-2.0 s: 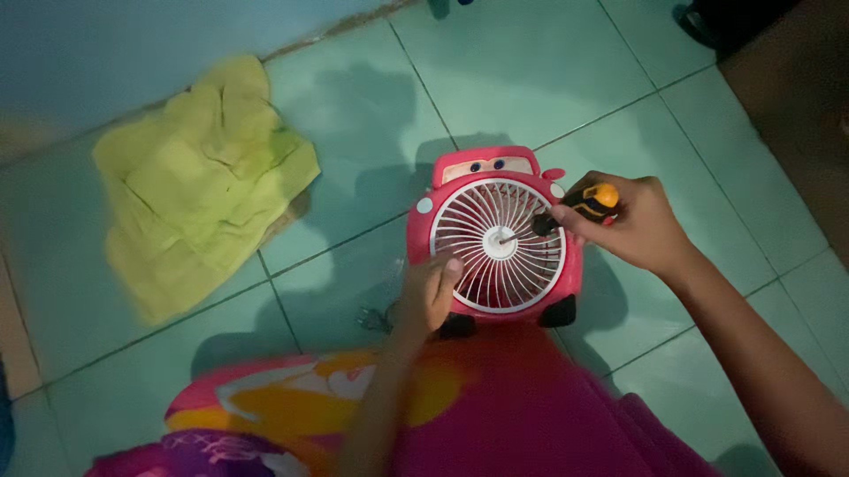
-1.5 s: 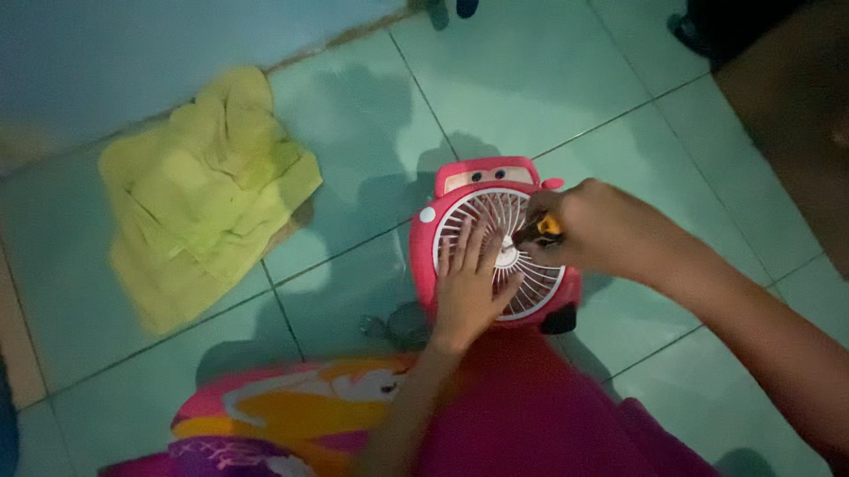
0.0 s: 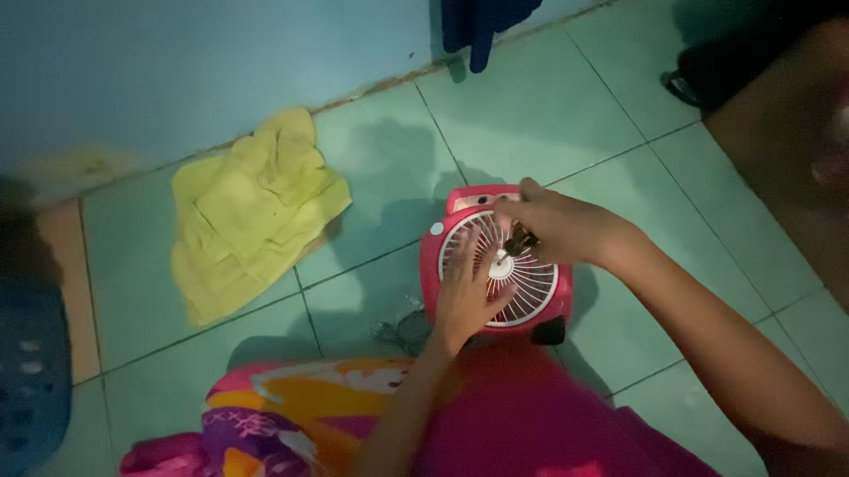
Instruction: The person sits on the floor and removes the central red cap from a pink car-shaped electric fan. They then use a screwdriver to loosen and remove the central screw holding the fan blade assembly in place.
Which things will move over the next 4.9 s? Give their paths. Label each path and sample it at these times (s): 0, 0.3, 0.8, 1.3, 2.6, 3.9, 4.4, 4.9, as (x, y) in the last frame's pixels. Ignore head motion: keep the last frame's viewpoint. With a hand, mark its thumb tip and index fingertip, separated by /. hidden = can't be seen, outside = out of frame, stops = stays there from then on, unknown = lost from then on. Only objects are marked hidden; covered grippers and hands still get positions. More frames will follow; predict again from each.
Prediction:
black and orange screwdriver: (520, 240) (520, 244) (522, 241) (518, 245) (519, 243) (528, 252) (511, 251) (519, 257)
left hand: (515, 286)/(495, 240) (514, 285)/(488, 237) (514, 284)/(496, 245) (510, 284)/(492, 243) (408, 312)/(406, 307) (513, 291)/(487, 249) (513, 296)/(489, 252) (512, 298)/(492, 260)
right hand: (519, 256)/(493, 217) (509, 225)/(524, 201) (521, 242)/(538, 213) (513, 237)/(537, 222) (521, 245)/(534, 218) (520, 247)/(516, 256) (507, 267)/(517, 237) (501, 253)/(516, 254)

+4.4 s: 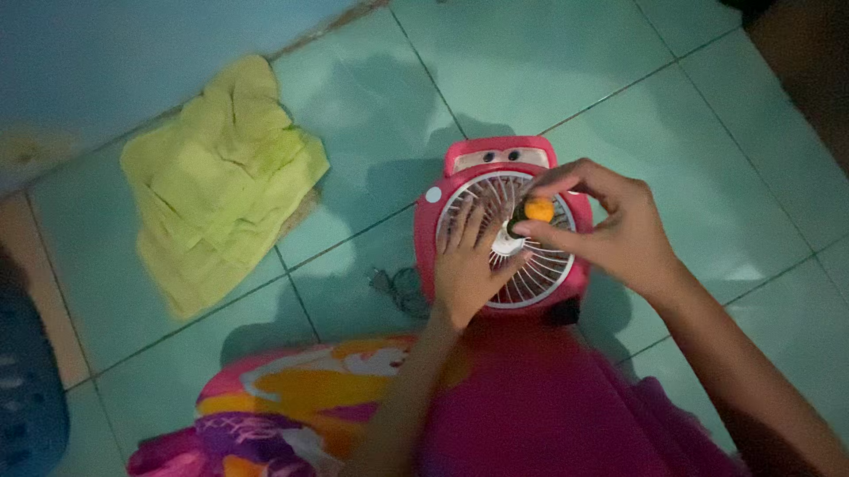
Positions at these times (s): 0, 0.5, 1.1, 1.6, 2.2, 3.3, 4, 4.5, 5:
black and orange screwdriver: (529, 217) (538, 222) (535, 227) (533, 227) (538, 221) (550, 210) (537, 228) (535, 223) (518, 233)
left hand: (529, 258)/(500, 208) (528, 262)/(503, 218) (525, 262)/(502, 216) (513, 258)/(505, 233) (514, 252)/(504, 235) (509, 254)/(504, 239) (511, 256)/(503, 237) (510, 255)/(504, 236) (504, 258)/(500, 227)
right hand: (525, 237)/(536, 199) (516, 219)/(534, 217) (525, 246)/(540, 189) (517, 247)/(537, 196) (524, 243)/(538, 202) (537, 222)/(558, 178) (527, 255)/(532, 196) (511, 239)/(523, 178) (499, 261)/(504, 215)

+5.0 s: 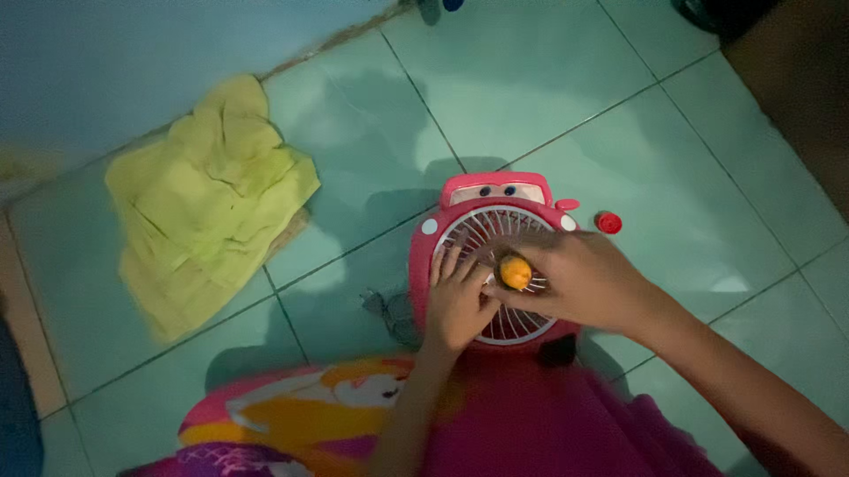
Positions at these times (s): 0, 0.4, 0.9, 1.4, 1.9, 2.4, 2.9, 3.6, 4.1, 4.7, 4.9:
black and orange screwdriver: (513, 270) (545, 259) (551, 266) (546, 254) (540, 254) (548, 263) (542, 273) (548, 264) (553, 256) (550, 253) (543, 260)
right hand: (495, 298)/(499, 252) (522, 283)/(531, 239) (526, 293)/(524, 250) (549, 292)/(523, 254) (512, 276)/(517, 243) (531, 295)/(527, 250) (516, 292)/(529, 253) (528, 293)/(534, 249) (525, 286)/(531, 248) (519, 281)/(538, 230) (524, 291)/(521, 245)

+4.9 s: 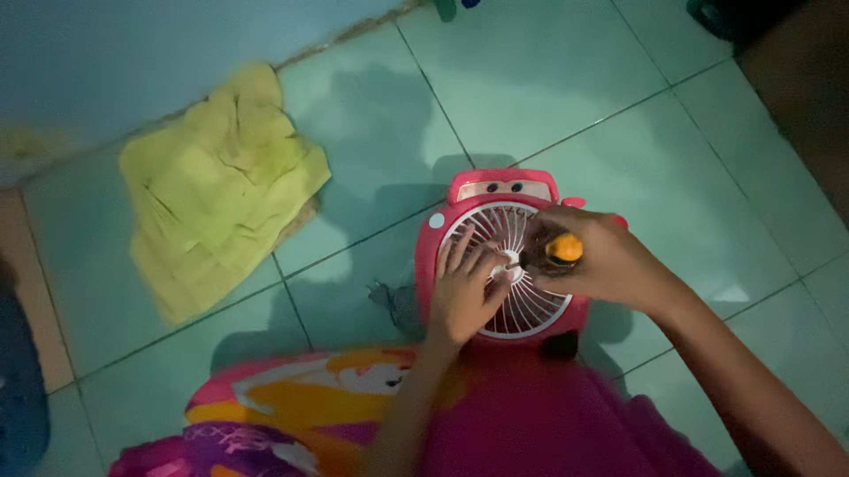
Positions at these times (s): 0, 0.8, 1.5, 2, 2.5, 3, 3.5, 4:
black and orange screwdriver: (549, 253) (562, 260) (567, 256) (545, 249) (559, 255) stops
right hand: (529, 283)/(528, 237) (534, 285)/(539, 252) (533, 277)/(548, 252) (527, 282)/(526, 243) (536, 279)/(545, 235) (539, 285)/(537, 247) (526, 275)/(538, 240) (534, 280)/(531, 246)

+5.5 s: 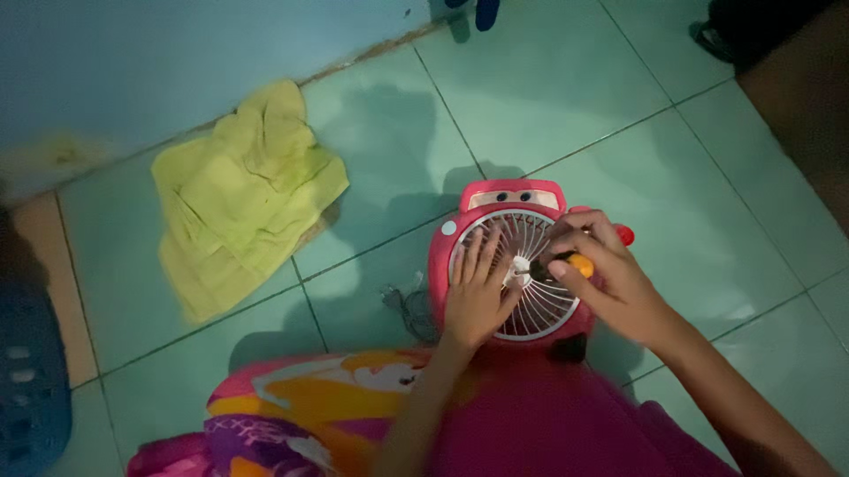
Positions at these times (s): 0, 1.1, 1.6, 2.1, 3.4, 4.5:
black and orange screwdriver: (558, 268) (543, 248) (542, 263) (544, 250) (537, 262) (548, 248)
left hand: (518, 283)/(510, 251) (519, 282)/(496, 234) (519, 280)/(488, 230) (515, 282)/(495, 234) (510, 285)/(506, 265) (517, 279)/(503, 236)
right hand: (551, 274)/(550, 262) (526, 264)/(534, 221) (532, 292)/(537, 249) (529, 258)/(542, 226) (517, 282)/(520, 226) (543, 258)/(562, 220)

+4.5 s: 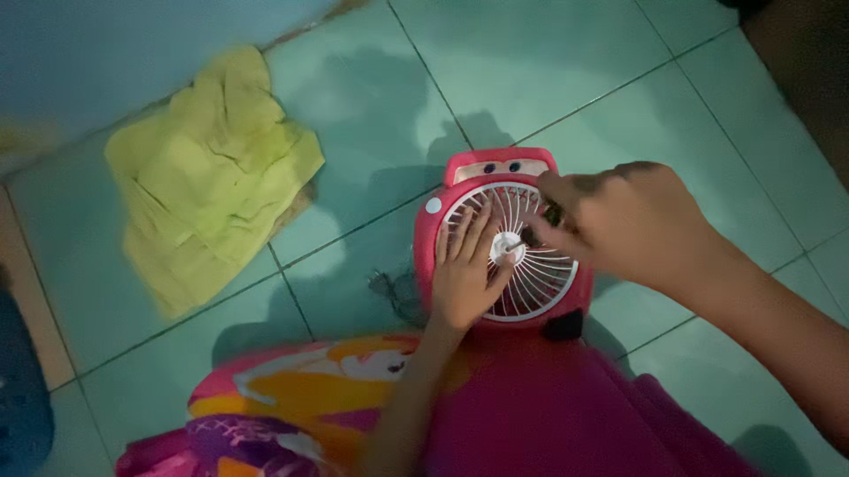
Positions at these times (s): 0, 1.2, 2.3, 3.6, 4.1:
black and orange screwdriver: (541, 225) (539, 243) (537, 228) (540, 231) (555, 238)
left hand: (509, 257)/(494, 213) (511, 262)/(493, 222) (506, 263)/(493, 226) (512, 260)/(505, 243) (513, 259)/(508, 244)
right hand: (537, 236)/(555, 194) (526, 261)/(518, 196) (527, 248)/(524, 189) (543, 227)/(574, 193) (542, 247)/(553, 210)

